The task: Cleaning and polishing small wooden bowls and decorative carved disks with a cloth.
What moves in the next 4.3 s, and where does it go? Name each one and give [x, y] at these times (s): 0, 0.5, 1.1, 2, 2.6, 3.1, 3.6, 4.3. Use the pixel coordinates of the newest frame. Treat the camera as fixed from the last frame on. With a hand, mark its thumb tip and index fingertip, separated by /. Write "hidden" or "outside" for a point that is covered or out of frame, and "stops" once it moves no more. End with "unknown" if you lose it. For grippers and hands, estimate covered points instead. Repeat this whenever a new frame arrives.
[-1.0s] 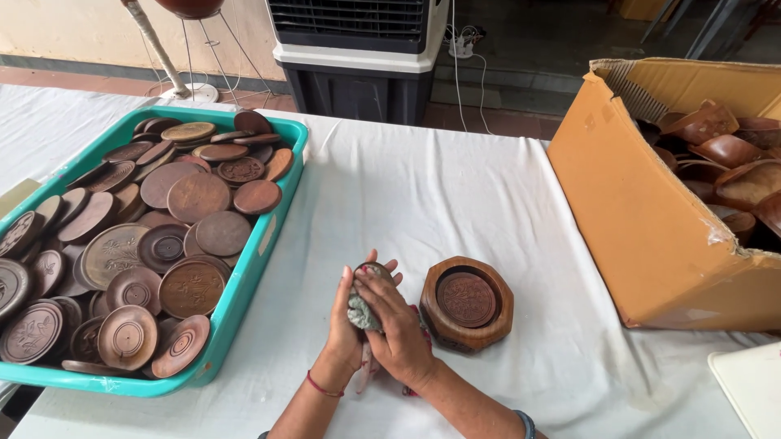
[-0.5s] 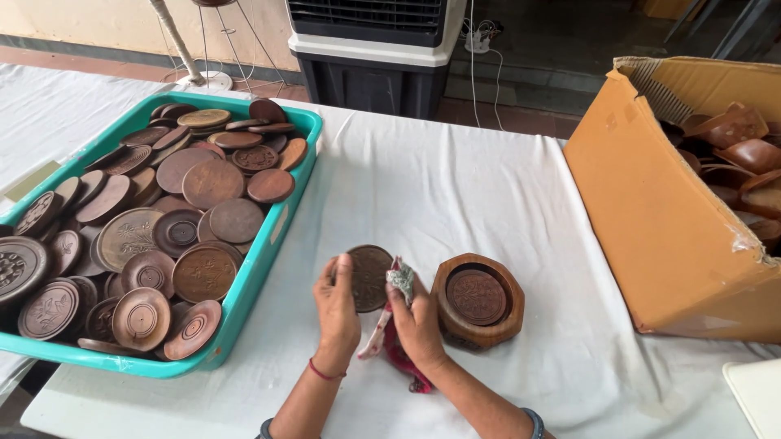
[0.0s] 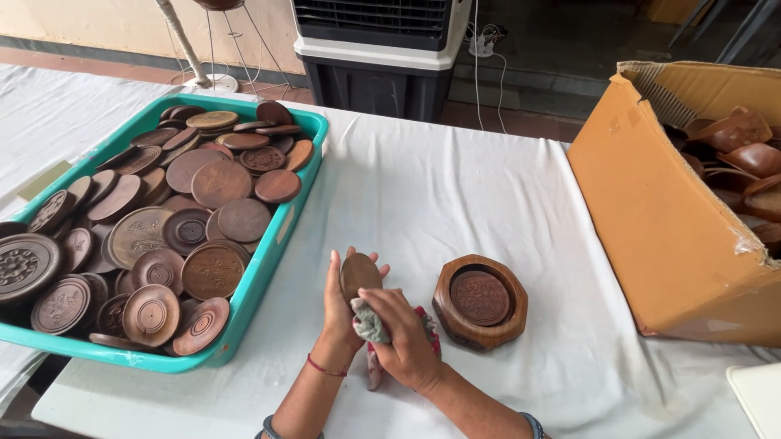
dark carved wooden disk: [360, 279] hidden hidden hidden hidden [376, 278] [332, 262] [484, 288]
red and grey patterned cloth: [373, 327] [372, 309] [392, 306] [385, 317] [381, 311] [401, 324] [384, 357] [367, 329]
left hand: [332, 255]/[356, 249] [358, 263]/[391, 249] [382, 267]/[409, 264] [369, 268]/[417, 260] [361, 267]/[405, 258] [351, 260]/[369, 246] [303, 247]/[314, 238] [461, 272]/[458, 260]
right hand: [370, 322]/[365, 289] [366, 312]/[362, 271] [392, 296]/[388, 259] [383, 303]/[381, 269] [377, 303]/[375, 265] [406, 284]/[396, 285] [357, 332]/[359, 324] [352, 336]/[357, 317]

